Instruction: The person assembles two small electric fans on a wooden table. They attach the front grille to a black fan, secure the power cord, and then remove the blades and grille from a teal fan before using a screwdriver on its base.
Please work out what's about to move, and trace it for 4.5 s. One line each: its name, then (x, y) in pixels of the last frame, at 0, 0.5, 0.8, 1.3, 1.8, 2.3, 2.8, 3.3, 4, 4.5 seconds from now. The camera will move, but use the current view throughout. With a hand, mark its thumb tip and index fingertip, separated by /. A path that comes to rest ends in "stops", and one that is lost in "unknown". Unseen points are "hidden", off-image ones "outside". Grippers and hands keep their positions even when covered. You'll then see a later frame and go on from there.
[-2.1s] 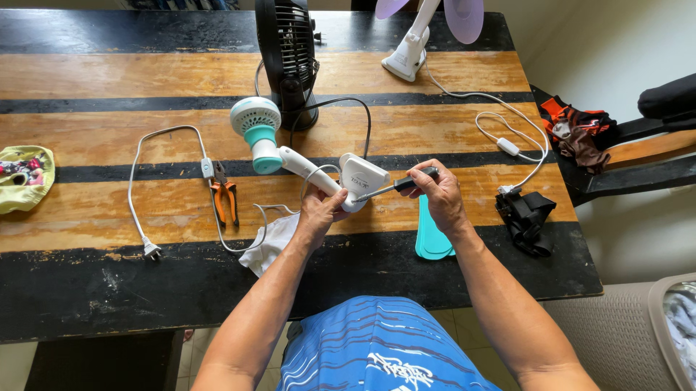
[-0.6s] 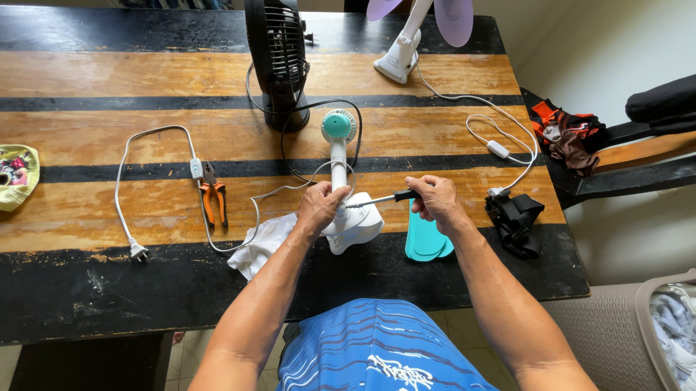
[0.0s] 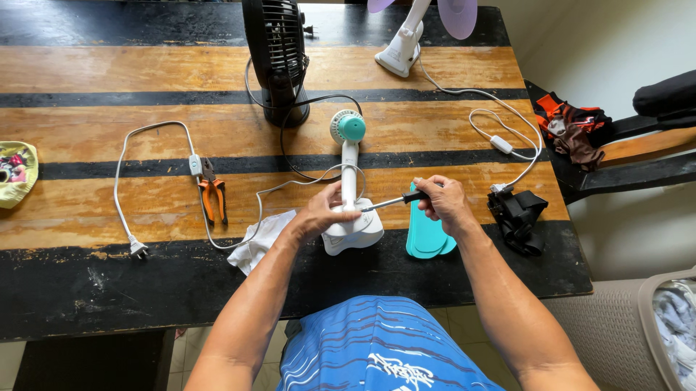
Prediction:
white and teal clip fan: (349, 182) (353, 180) (337, 177) (325, 177) stops
black-handled screwdriver: (403, 199) (408, 207) (387, 199) (364, 207) (365, 202) (364, 202) (362, 201) (364, 203) (364, 201) (369, 205)
left hand: (362, 215)/(347, 178) (368, 223)/(345, 179) (348, 204)/(328, 178) (329, 204)/(317, 182) (329, 202)/(320, 204) (328, 200)/(320, 200) (324, 199)/(318, 199) (324, 199)/(317, 198) (326, 201)/(318, 198) (331, 202)/(324, 199)
right hand: (416, 179)/(420, 190) (425, 190)/(428, 201) (410, 184)/(407, 198) (376, 200)/(368, 211) (363, 202)/(364, 209) (362, 204)/(369, 215) (356, 206)/(369, 212) (358, 211)/(382, 213) (357, 212)/(378, 205) (362, 215)/(384, 211)

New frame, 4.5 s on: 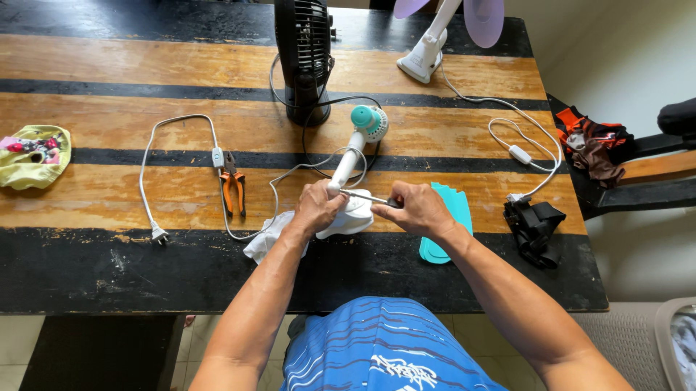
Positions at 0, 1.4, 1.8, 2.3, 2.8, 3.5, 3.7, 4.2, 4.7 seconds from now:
white and teal clip fan: (345, 168) (354, 172) (353, 170) (356, 172) (358, 171) (359, 167) (362, 169) (365, 169) (367, 170)
black-handled screwdriver: (385, 201) (399, 192) (399, 194) (402, 196) (404, 199) (406, 192) (408, 196) (413, 196) (417, 196)
left hand: (346, 196)/(339, 193) (361, 198)/(340, 192) (361, 196)/(343, 192) (363, 201)/(346, 194) (364, 201)/(347, 193) (365, 195)/(348, 187) (368, 198)/(351, 189) (371, 200)/(359, 191) (369, 202)/(359, 195)
right hand: (378, 210)/(399, 208) (424, 176)/(422, 187) (420, 184)/(422, 187) (419, 187)/(423, 188) (418, 188)/(425, 187) (427, 185)/(430, 184) (436, 181)/(428, 192) (434, 190)/(435, 191) (440, 182)/(438, 189)

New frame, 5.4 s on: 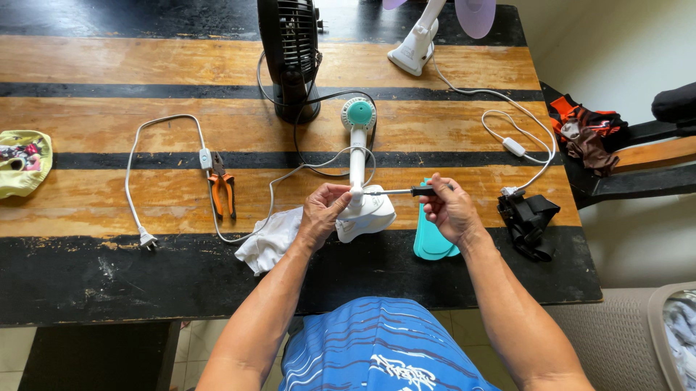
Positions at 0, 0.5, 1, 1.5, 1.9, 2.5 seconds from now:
right hand: (436, 177)/(432, 185) (426, 187)/(427, 182) (430, 180)/(433, 180) (427, 181)/(430, 179) (426, 181)/(428, 191) (432, 177)/(429, 191)

